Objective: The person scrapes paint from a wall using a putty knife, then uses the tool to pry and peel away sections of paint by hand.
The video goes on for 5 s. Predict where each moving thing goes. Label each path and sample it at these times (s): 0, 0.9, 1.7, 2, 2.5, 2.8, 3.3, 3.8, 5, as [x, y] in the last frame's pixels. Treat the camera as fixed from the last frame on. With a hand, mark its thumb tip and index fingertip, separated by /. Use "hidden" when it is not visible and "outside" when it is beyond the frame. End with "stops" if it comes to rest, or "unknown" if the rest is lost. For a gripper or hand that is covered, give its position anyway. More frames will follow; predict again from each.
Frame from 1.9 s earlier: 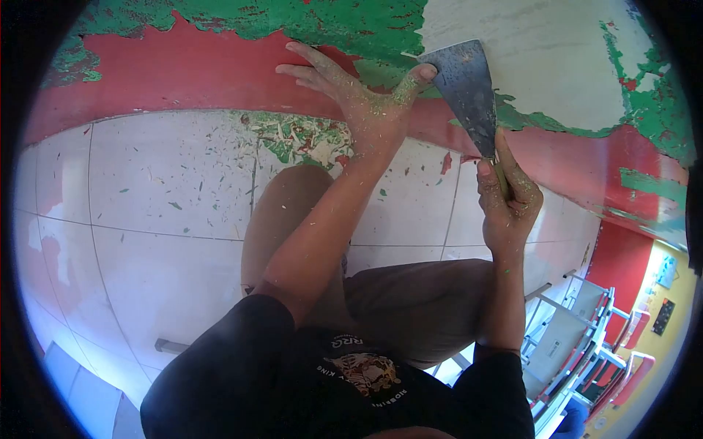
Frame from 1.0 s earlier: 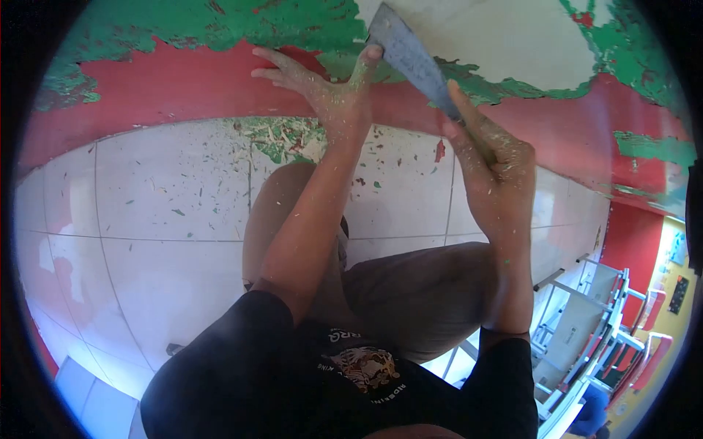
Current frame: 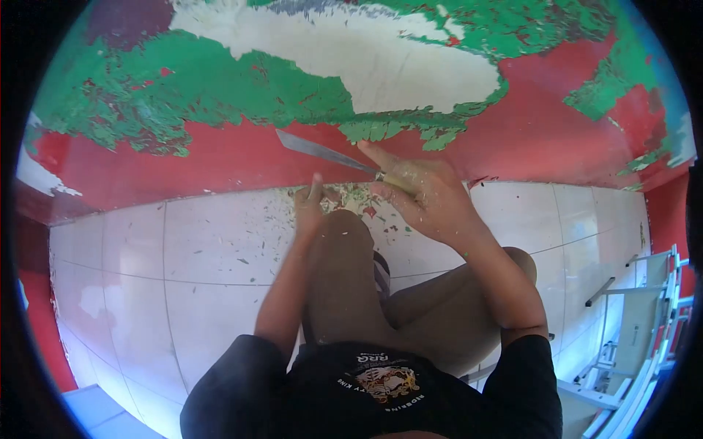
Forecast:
metal putty knife with yellowish handle: [349, 162] [423, 188] [381, 82] [375, 74] [359, 72] [362, 74] [353, 74] [342, 93] [398, 125]
left hand: [315, 179]/[327, 179] [273, 187]/[251, 169] [368, 93]/[265, 90] [367, 79]/[269, 92] [363, 86]/[264, 92] [360, 83]/[268, 94] [362, 86]/[270, 93] [363, 101]/[281, 91] [384, 128]/[305, 98]
right hand: [379, 188]/[368, 150] [437, 206]/[435, 193] [415, 99]/[408, 74] [409, 87]/[400, 64] [394, 72]/[382, 53] [392, 79]/[391, 63] [385, 72]/[387, 54] [375, 92]/[371, 74] [412, 150]/[417, 132]

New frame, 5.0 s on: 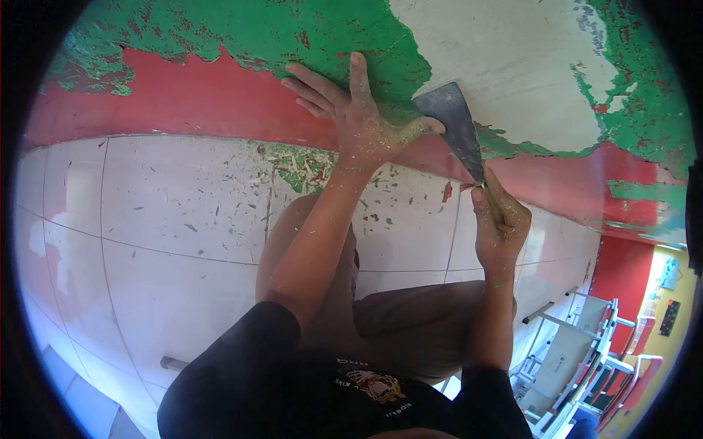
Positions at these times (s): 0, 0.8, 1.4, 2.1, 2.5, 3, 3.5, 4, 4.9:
metal putty knife with yellowish handle: [466, 145] [461, 149] [460, 145] [463, 146] [462, 150] [456, 148] [451, 149] [464, 142] [447, 133]
left hand: [441, 134]/[351, 49] [438, 134]/[346, 50] [435, 127]/[356, 49] [435, 128]/[327, 54] unknown
right hand: [473, 191]/[484, 164] [467, 194]/[478, 169] [461, 184]/[472, 160] [465, 190]/[478, 164] [465, 191]/[478, 167] [454, 183]/[469, 163] [449, 183]/[461, 162] [474, 177]/[482, 152] [468, 175]/[470, 141]

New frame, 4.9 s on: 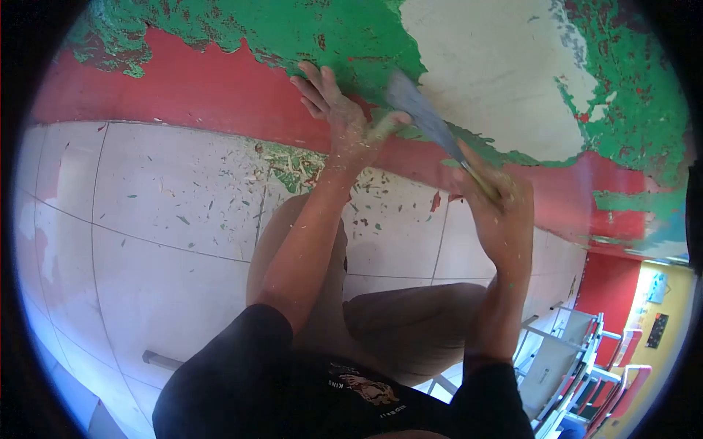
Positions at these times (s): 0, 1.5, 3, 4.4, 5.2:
metal putty knife with yellowish handle: [442, 135] [450, 144] [450, 145] [459, 142] [453, 138]
left hand: [408, 116]/[310, 65] [424, 125]/[326, 60] [426, 124]/[332, 53] [435, 130]/[334, 69] [429, 128]/[332, 71]
right hand: [459, 174]/[462, 144] [454, 186]/[465, 159] [448, 179]/[460, 158] [470, 181]/[477, 150] [468, 183]/[475, 152]

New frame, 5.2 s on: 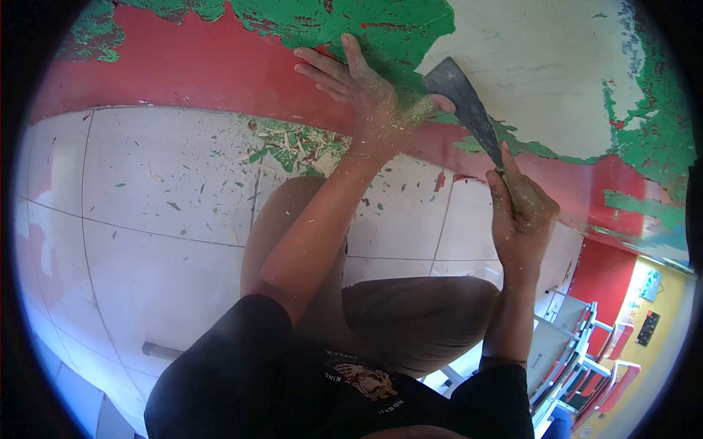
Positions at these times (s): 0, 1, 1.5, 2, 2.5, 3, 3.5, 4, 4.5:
metal putty knife with yellowish handle: [478, 126] [455, 121] [476, 130] [478, 131] [483, 131] [468, 114] [493, 128] [461, 128] [506, 162]
left hand: [449, 111]/[338, 40] [437, 107]/[330, 39] [447, 105]/[336, 43] [446, 105]/[340, 37] [446, 112]/[329, 43] [441, 101]/[325, 38] [450, 107]/[343, 42] [446, 110]/[326, 41] [465, 118]/[356, 41]
right hand: [491, 178]/[502, 144] [466, 170]/[477, 133] [486, 184]/[499, 150] [477, 173]/[490, 141] [494, 180]/[504, 143] [488, 151]/[491, 118] [508, 172]/[514, 138] [471, 168]/[475, 137] [508, 202]/[522, 177]

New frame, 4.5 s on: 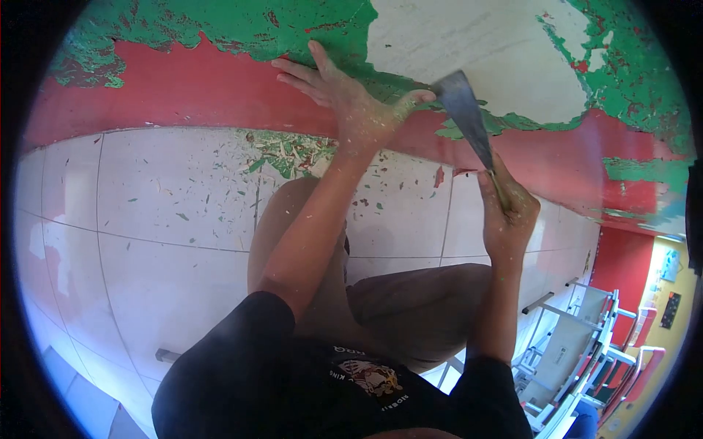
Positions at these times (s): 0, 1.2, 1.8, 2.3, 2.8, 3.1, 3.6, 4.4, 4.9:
metal putty knife with yellowish handle: [475, 133] [488, 134] [429, 122] [458, 167] [419, 199] [467, 206] [578, 179] [587, 173] [575, 171]
left hand: [429, 99]/[307, 46] [459, 111]/[339, 70] [420, 107]/[327, 79] [371, 161]/[306, 106] [419, 202]/[416, 166] [436, 186]/[432, 171] [547, 132]/[566, 114] [530, 133]/[536, 122] [527, 134]/[534, 125]
right hand: [483, 172]/[495, 145] [491, 168]/[504, 148] [436, 163]/[437, 146] [446, 195]/[431, 184] [411, 250]/[413, 229] [535, 231]/[522, 223] [632, 188]/[595, 176] [624, 184]/[588, 181] [613, 186]/[583, 175]

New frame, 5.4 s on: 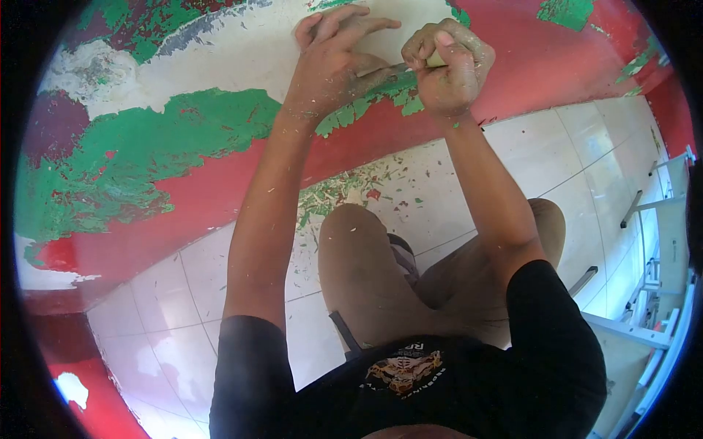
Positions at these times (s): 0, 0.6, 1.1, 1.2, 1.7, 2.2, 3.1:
metal putty knife with yellowish handle: [404, 67] [402, 65] [403, 67] [404, 65] [403, 68] [413, 87] [421, 107]
left hand: [394, 70]/[394, 60] [392, 72]/[390, 61] [390, 77]/[389, 64] [390, 73]/[388, 62] [384, 77]/[384, 66] [371, 103]/[378, 93] [382, 104]/[399, 90]
right hand: [450, 36]/[429, 57] [443, 34]/[423, 54] [442, 47]/[425, 63] [445, 45]/[432, 62] [443, 61]/[427, 74] [476, 118]/[450, 119] [434, 153]/[422, 109]

